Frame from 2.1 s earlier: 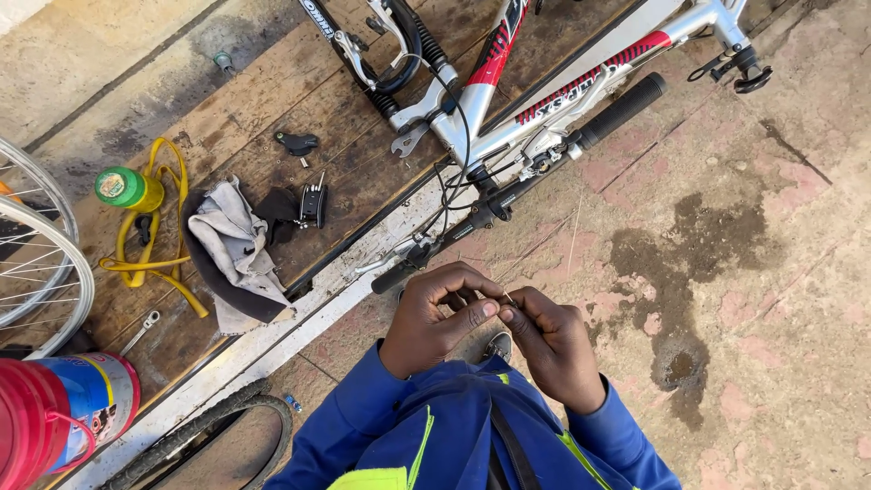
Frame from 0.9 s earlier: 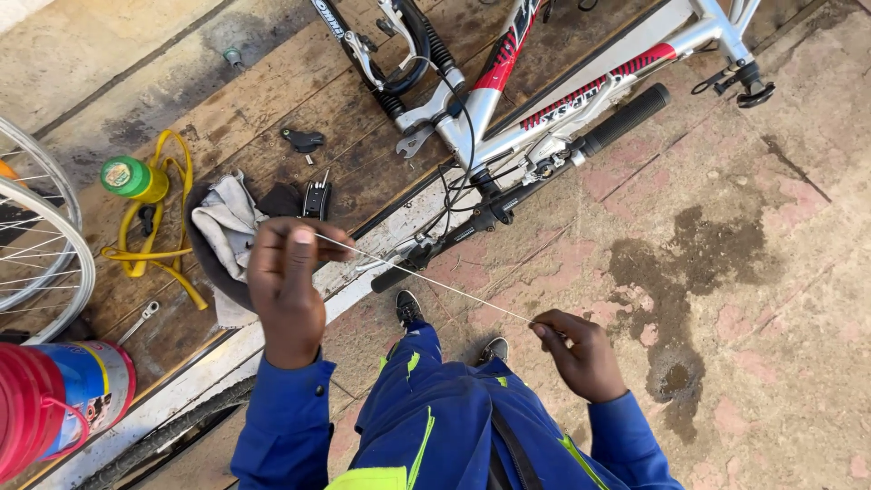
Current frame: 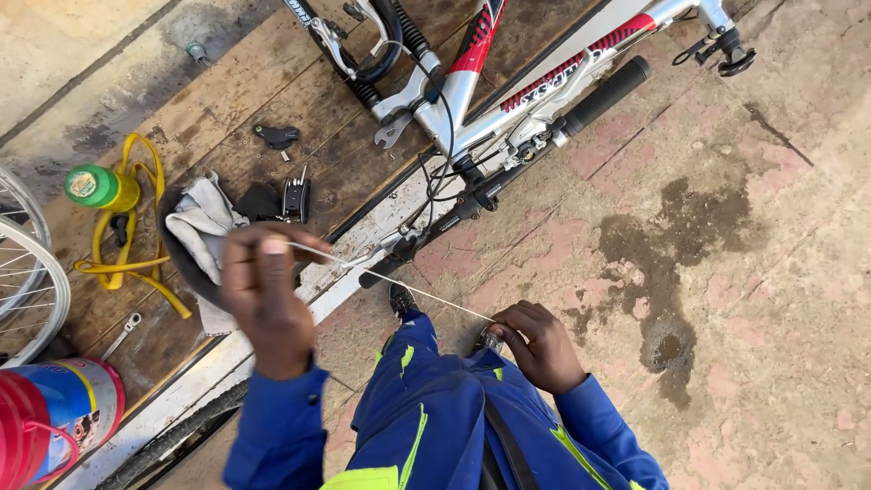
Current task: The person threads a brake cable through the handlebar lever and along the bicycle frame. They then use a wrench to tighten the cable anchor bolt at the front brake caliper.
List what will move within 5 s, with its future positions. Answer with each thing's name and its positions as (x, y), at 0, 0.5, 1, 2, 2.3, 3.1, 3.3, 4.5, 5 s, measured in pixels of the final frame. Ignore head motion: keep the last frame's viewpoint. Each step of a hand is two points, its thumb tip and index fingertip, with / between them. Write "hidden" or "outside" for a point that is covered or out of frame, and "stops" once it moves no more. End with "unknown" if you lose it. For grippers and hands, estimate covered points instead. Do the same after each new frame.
thin silver brake cable: (395, 282) (452, 322) (480, 323) (593, 287) (573, 297) (561, 300) (549, 322) (683, 280) (702, 250)
left hand: (269, 241)/(286, 243) (241, 277)/(192, 258) (462, 318)/(460, 327) (293, 356)/(280, 349) (481, 333)/(487, 309) (543, 320)/(551, 336) (540, 325)/(550, 337) (686, 302)/(685, 297) (694, 246)/(694, 250)
right hand: (492, 324)/(492, 334) (506, 333)/(508, 335) (493, 330)/(493, 330) (612, 286)/(611, 284) (580, 296)/(580, 293) (583, 282)/(585, 277) (606, 278)/(615, 261) (695, 320)/(680, 315) (736, 289)/(723, 285)

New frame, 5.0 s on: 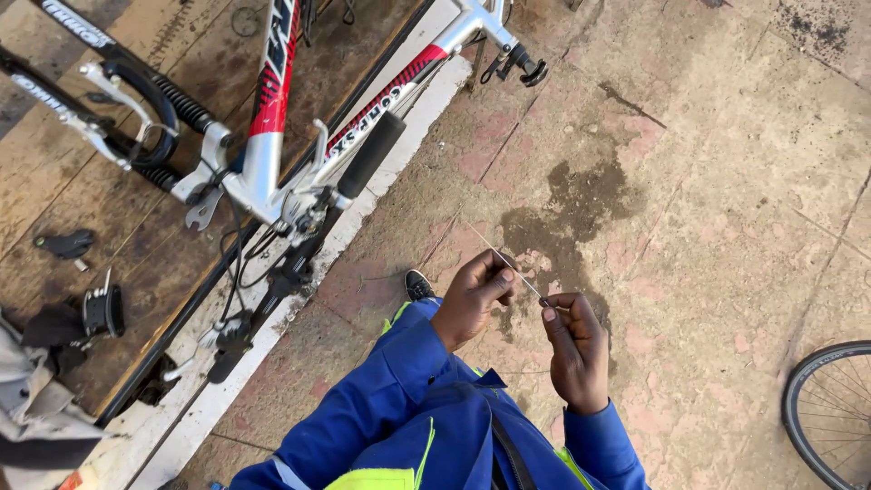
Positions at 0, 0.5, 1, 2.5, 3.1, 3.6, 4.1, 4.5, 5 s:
thin silver brake cable: (520, 276) (525, 189) (513, 142) (446, 109) (463, 100) (433, 95) (524, 51) (539, 50) (532, 64)
left hand: (513, 273)/(516, 275) (480, 180)/(486, 185) (479, 150)/(485, 154) (360, 160)/(369, 161) (400, 150)/(411, 156) (529, 48)/(528, 49) (516, 48)/(515, 51) (535, 34)/(533, 34) (524, 77)/(519, 72)
right hand: (551, 311)/(543, 308) (584, 211)/(577, 217) (542, 148)/(539, 160) (543, 44)/(541, 52) (548, 42)/(545, 51) (557, 52)/(545, 43) (560, 47)/(552, 46) (549, 55)/(544, 60) (548, 60)/(542, 65)

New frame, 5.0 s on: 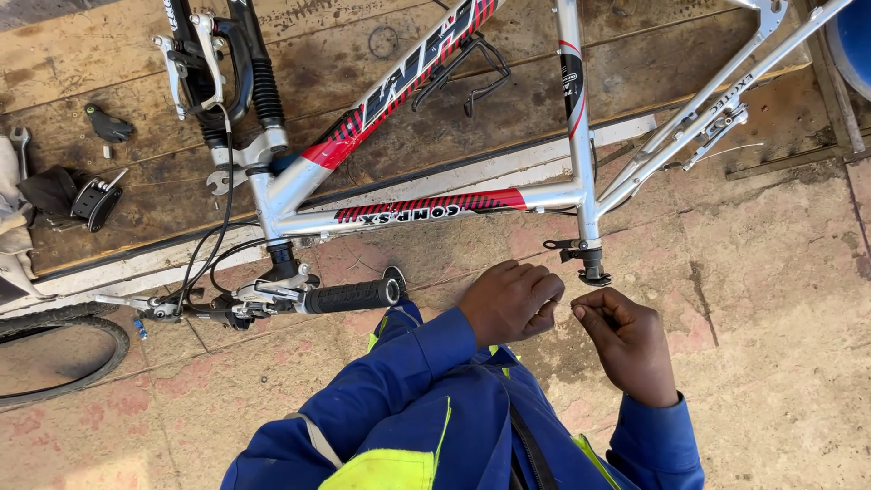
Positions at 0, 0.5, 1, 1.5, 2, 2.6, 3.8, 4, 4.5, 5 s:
thin silver brake cable: (566, 302) (525, 264) (534, 267) (528, 262) (500, 250) (494, 249) (572, 275) (574, 275) (551, 256) (513, 231)
left hand: (550, 304)/(550, 298) (494, 264)/(498, 257) (521, 267)/(521, 266) (492, 263)/(497, 261) (414, 242)/(417, 236) (576, 293)/(582, 271) (565, 279)/(567, 277) (567, 279)/(574, 269) (543, 254)/(541, 256) (497, 229)/(494, 224)
right hand: (582, 311)/(573, 311) (629, 299)/(626, 300) (641, 295)/(636, 296) (641, 285)/(638, 289) (640, 280)/(637, 284) (632, 288)/(629, 292) (650, 303)/(649, 307) (649, 301)/(648, 306) (653, 285)/(653, 294) (645, 250)/(645, 257)

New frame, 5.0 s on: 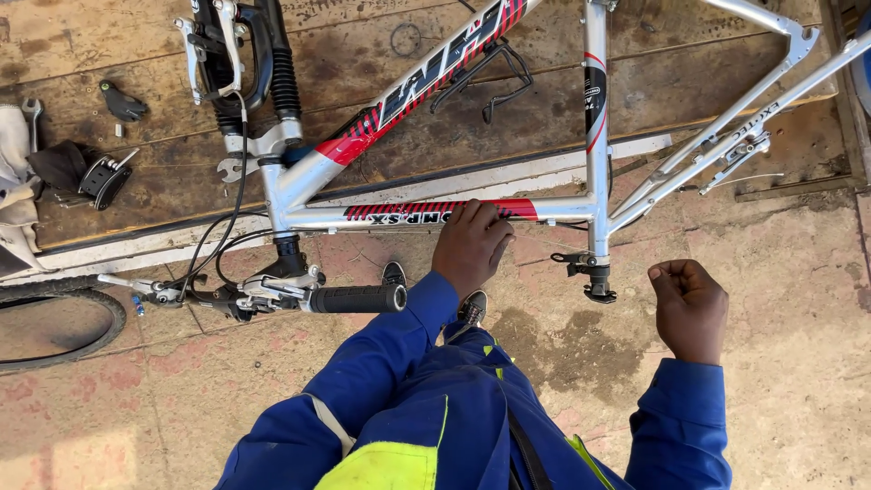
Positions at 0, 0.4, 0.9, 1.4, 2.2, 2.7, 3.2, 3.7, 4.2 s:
thin silver brake cable: (524, 241) (520, 243) (526, 240) (517, 246) (507, 236) (509, 245) (529, 265) (518, 284) (490, 286)
left hand: (508, 237)/(505, 232) (487, 245)/(484, 231) (512, 245)/(509, 239) (563, 288)/(560, 284) (417, 238)/(425, 240) (463, 261)/(466, 258) (518, 300)/(523, 317) (520, 292)/(515, 302) (486, 287)/(486, 293)
right hand: (656, 271)/(655, 278) (658, 265)/(658, 270) (660, 269)/(659, 275) (655, 268)/(655, 272) (652, 254)/(651, 260) (621, 270)/(612, 263) (620, 259)/(610, 252) (525, 298)/(520, 293) (538, 305)/(537, 284)

